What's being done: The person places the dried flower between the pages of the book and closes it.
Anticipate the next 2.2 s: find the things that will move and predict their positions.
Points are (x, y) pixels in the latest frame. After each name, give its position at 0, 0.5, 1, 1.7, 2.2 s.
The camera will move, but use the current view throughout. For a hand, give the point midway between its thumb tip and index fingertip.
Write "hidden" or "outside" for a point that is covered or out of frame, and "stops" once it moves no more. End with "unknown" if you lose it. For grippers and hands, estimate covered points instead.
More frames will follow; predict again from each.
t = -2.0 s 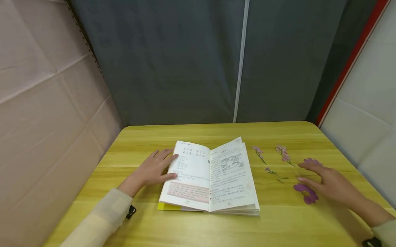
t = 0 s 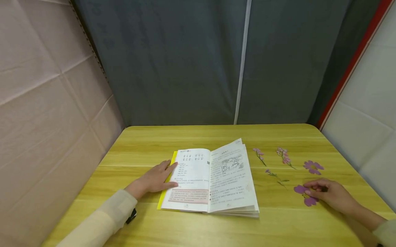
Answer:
dark purple pressed flower: (306, 194) (305, 191) (299, 180) (270, 162) (242, 156)
right hand: (308, 190) (309, 189) (303, 178) (273, 158) (243, 151)

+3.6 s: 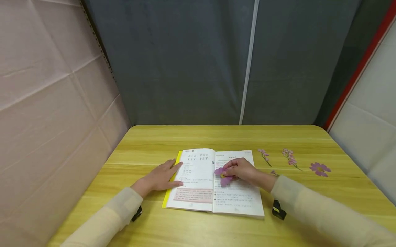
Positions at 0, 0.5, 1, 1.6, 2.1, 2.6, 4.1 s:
right hand: (223, 174) (223, 177) (221, 177) (226, 171) (237, 157) (244, 156) unknown

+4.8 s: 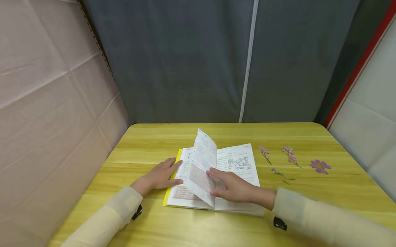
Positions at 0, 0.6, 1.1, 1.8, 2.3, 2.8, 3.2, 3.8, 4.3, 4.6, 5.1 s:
small lilac flower sprig with green stem: (281, 176) (281, 176) (281, 176) (281, 176) (281, 176) (281, 176) (281, 176) (278, 173) (277, 174) (278, 174) (277, 166)
right hand: (208, 183) (203, 197) (201, 199) (201, 198) (228, 178) (276, 162) (281, 169) (279, 174) (279, 176) (280, 175) (277, 166)

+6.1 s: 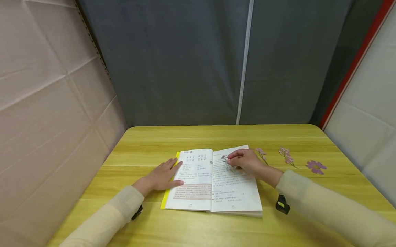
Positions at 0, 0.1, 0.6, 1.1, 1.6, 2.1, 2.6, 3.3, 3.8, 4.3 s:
small lilac flower sprig with green stem: (227, 161) (223, 162) (219, 172) (218, 176) (221, 178) stops
right hand: (228, 161) (225, 163) (220, 173) (218, 176) (219, 174) (230, 162) (240, 151) (239, 158) (239, 158) (238, 151)

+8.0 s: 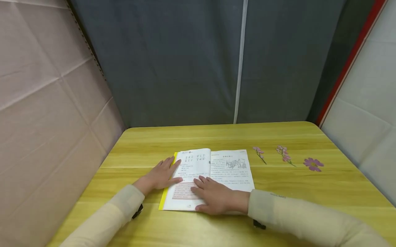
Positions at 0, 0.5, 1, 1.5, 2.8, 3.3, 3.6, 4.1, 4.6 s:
light purple pressed flower: (313, 164) (313, 164) (313, 164) hidden (313, 164) (312, 161) (303, 157) (287, 151) (252, 154)
right hand: (192, 199) (208, 178) (250, 161) (292, 150) (318, 162) (321, 161) unknown

